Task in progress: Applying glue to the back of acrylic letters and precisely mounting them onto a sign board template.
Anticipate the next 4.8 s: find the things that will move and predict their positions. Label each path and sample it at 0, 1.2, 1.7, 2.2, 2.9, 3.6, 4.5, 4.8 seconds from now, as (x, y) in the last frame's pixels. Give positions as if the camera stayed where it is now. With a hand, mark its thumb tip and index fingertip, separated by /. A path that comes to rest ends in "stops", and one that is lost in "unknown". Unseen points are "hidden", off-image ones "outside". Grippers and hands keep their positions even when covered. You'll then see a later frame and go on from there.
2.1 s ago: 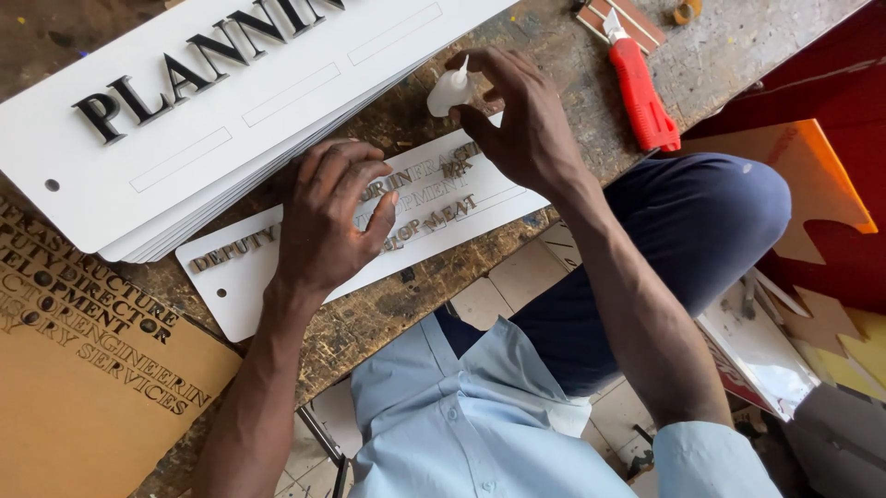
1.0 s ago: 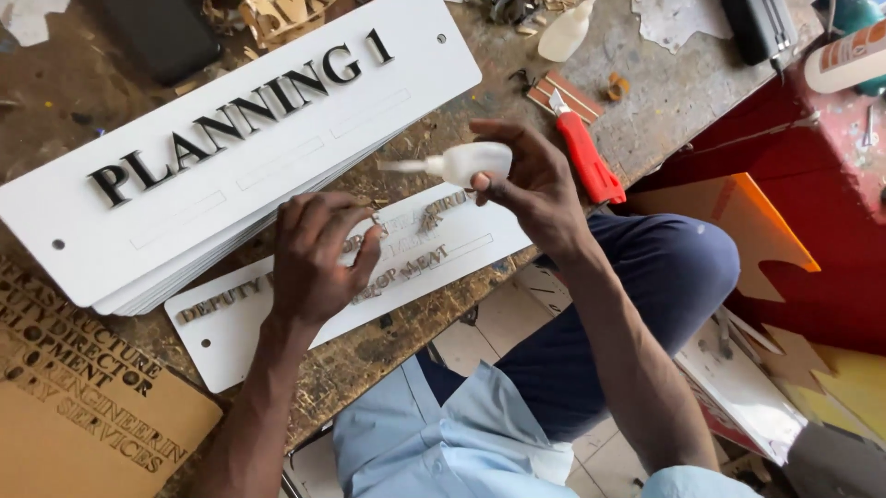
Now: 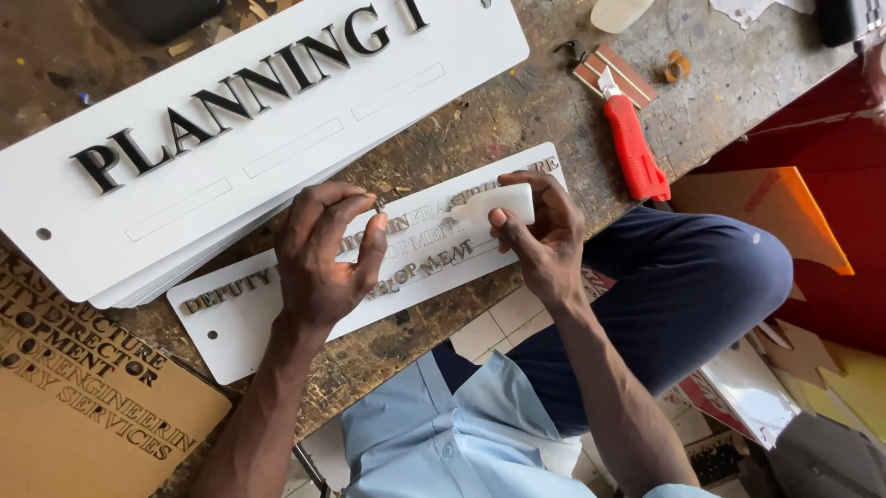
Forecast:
small white glue bottle with nozzle: (498, 208) (491, 204) (493, 203) (496, 205) (499, 201) (498, 199) (518, 190) (538, 184)
small acrylic letter F: (379, 203) (392, 209) (394, 209) (395, 211) (396, 212) (400, 214) (404, 215) (411, 220)
left hand: (378, 216)/(375, 205) (394, 219)/(389, 206) (394, 218)/(390, 205) (395, 220)/(392, 206) (397, 219)/(393, 205) (400, 221)/(397, 210) (401, 222)/(399, 211) (412, 223)/(409, 212)
right hand: (495, 212)/(504, 180) (485, 210)/(494, 182) (487, 208)/(495, 182) (489, 209)/(496, 180) (493, 200)/(500, 173) (490, 197)/(498, 170) (518, 190)/(520, 164) (532, 207)/(549, 166)

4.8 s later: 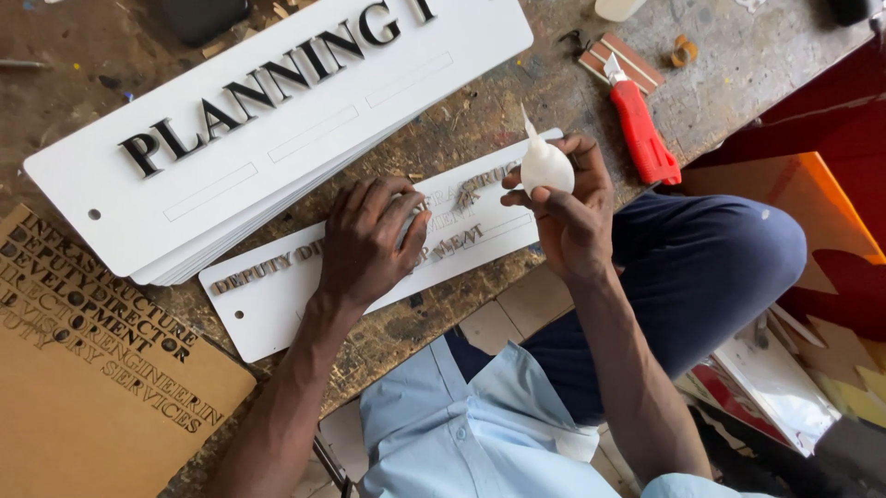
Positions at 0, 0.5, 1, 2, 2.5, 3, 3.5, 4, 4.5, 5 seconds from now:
small white glue bottle with nozzle: (545, 167) (497, 146) (470, 127) stops
right hand: (539, 187)/(555, 149) (483, 173)/(492, 126) (513, 155)/(527, 121) (444, 203)/(436, 193) (444, 204)/(436, 193) (441, 198)/(435, 193) (450, 189)/(431, 184) (459, 181)/(447, 176) (464, 187)/(448, 184) (453, 202)/(445, 200)

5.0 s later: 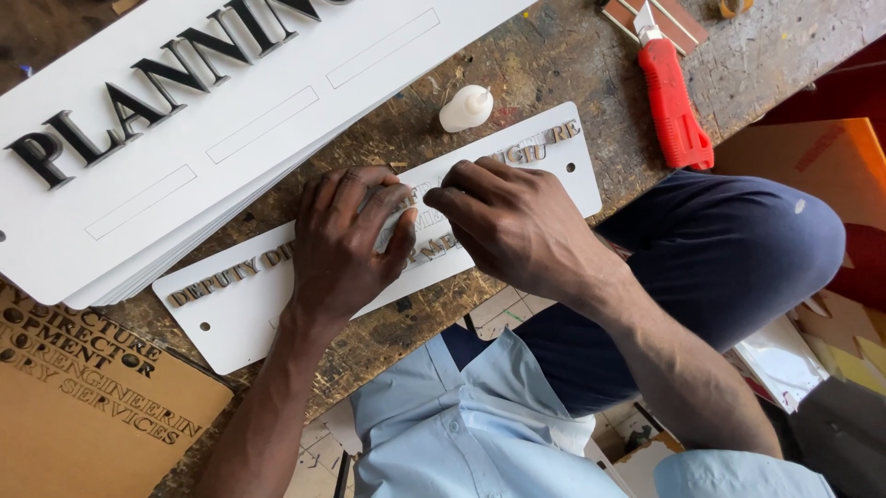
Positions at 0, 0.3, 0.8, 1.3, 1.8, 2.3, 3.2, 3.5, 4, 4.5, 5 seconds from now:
small white glue bottle with nozzle: (465, 109) (465, 109) (465, 109) (465, 109) (465, 109) (483, 114) (630, 126) (581, 174) (533, 184) (519, 183) (516, 183)
small acrylic letter R: hidden hidden hidden hidden hidden hidden (457, 177) (449, 183) (399, 186) (389, 178) (389, 181)
left hand: (413, 205)/(408, 193) (412, 206)/(406, 194) (410, 204)/(405, 191) (397, 209)/(395, 180) (377, 207)/(383, 191) (386, 208)/(394, 193) (444, 199)/(450, 178) (435, 197)/(439, 183) (391, 199)/(390, 185) (384, 194)/(383, 177) (385, 193)/(385, 174)
right hand: (444, 204)/(434, 201) (446, 203)/(437, 200) (446, 198)/(435, 197) (461, 205)/(463, 192) (490, 145)/(503, 70) (478, 136)/(492, 93) (596, 155)/(616, 59) (554, 197)/(574, 130) (526, 186)/(534, 170) (511, 190)/(524, 167) (506, 189)/(520, 168)

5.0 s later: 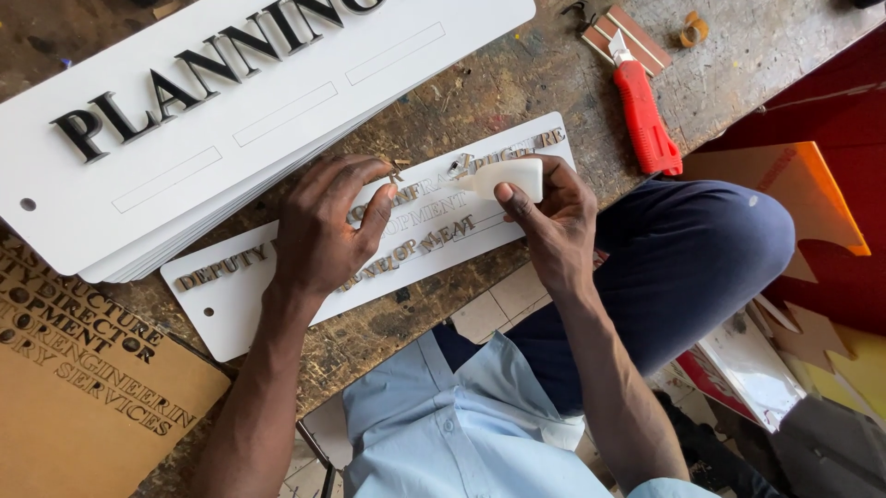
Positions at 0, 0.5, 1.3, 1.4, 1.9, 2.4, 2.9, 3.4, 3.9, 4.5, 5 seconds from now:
small white glue bottle with nozzle: (508, 181) (510, 183) (509, 182) (508, 181) (512, 183) (512, 183) (510, 179) (517, 179) (519, 183) (566, 167) (508, 102)
small acrylic letter R: (395, 174) (398, 177) (397, 178) (396, 178) (398, 177) (396, 177) (398, 176) (398, 176) (398, 177) (424, 193) (425, 189)
left hand: (390, 185)/(391, 168) (392, 190)/(394, 171) (391, 189)/(392, 170) (390, 187)/(392, 169) (392, 188)/(393, 170) (392, 187)/(395, 170) (393, 188)/(394, 171) (394, 187)/(394, 171) (394, 189)/(396, 170) (421, 201)/(421, 187) (418, 197)/(417, 183)
right hand: (499, 187)/(512, 170) (502, 186)/(512, 170) (501, 186)/(511, 170) (501, 185)/(511, 169) (502, 186)/(514, 171) (502, 187)/(513, 172) (500, 186)/(511, 169) (508, 181)/(518, 167) (508, 184)/(519, 170) (555, 188)/(576, 147) (488, 119)/(502, 82)

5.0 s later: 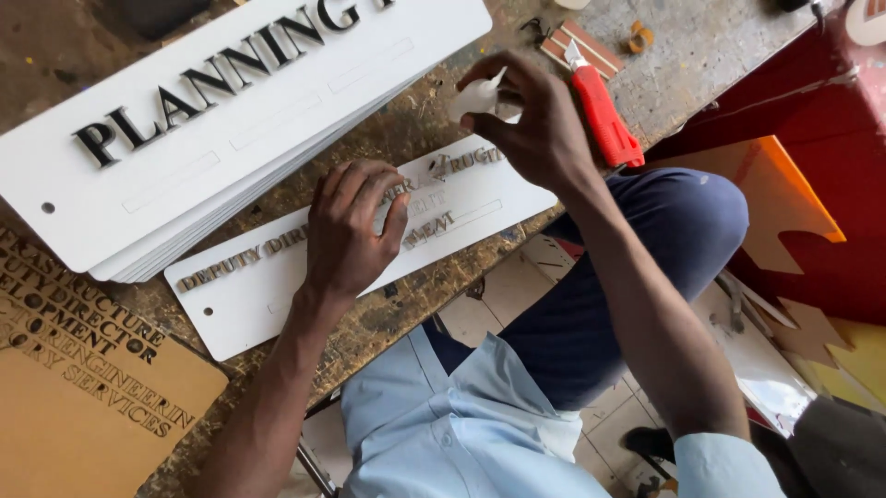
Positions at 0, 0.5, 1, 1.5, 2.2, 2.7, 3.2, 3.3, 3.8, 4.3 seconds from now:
right hand: (458, 117)/(468, 83) (572, 86)/(575, 99) (416, 184)/(401, 174) (417, 188)/(408, 178) (422, 188)/(411, 176) (424, 188)/(413, 173) (421, 190)/(414, 174) (426, 191)/(411, 175) (425, 184)/(409, 171) (418, 184)/(404, 170)

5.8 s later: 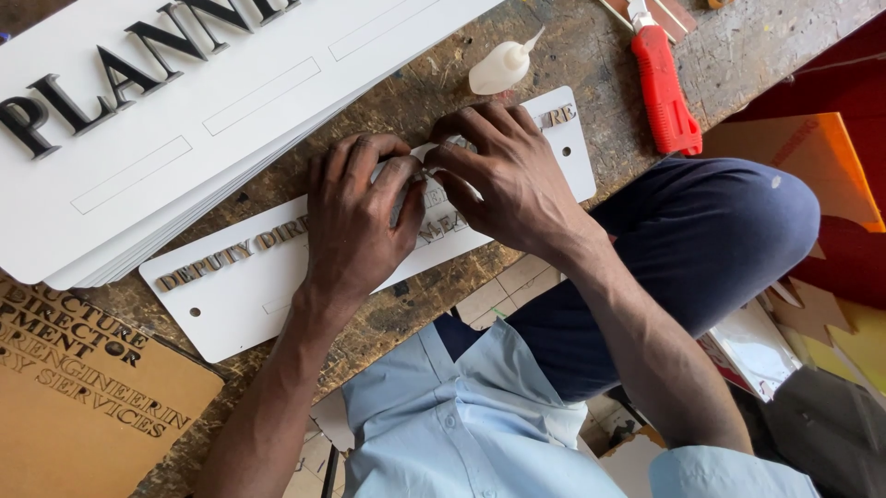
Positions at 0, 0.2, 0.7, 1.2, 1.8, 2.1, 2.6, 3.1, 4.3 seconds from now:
small white glue bottle with nozzle: (500, 68) (500, 68) (500, 68) (500, 68) (500, 68) (500, 68) (500, 68) (601, 59) (668, 88)
left hand: (415, 179)/(415, 172) (414, 177)/(414, 174) (414, 177)/(412, 178) (413, 180)/(412, 175) (418, 189)/(415, 168) (412, 195)/(415, 163) (400, 188)/(408, 173) (445, 169)/(452, 151) (403, 145)/(403, 133)
right hand: (443, 172)/(424, 161) (442, 171)/(426, 163) (442, 173)/(422, 165) (441, 173)/(421, 165) (444, 174)/(424, 149) (549, 135)/(533, 148) (495, 99)/(522, 12) (593, 81)/(614, 17) (652, 129)/(673, 78)

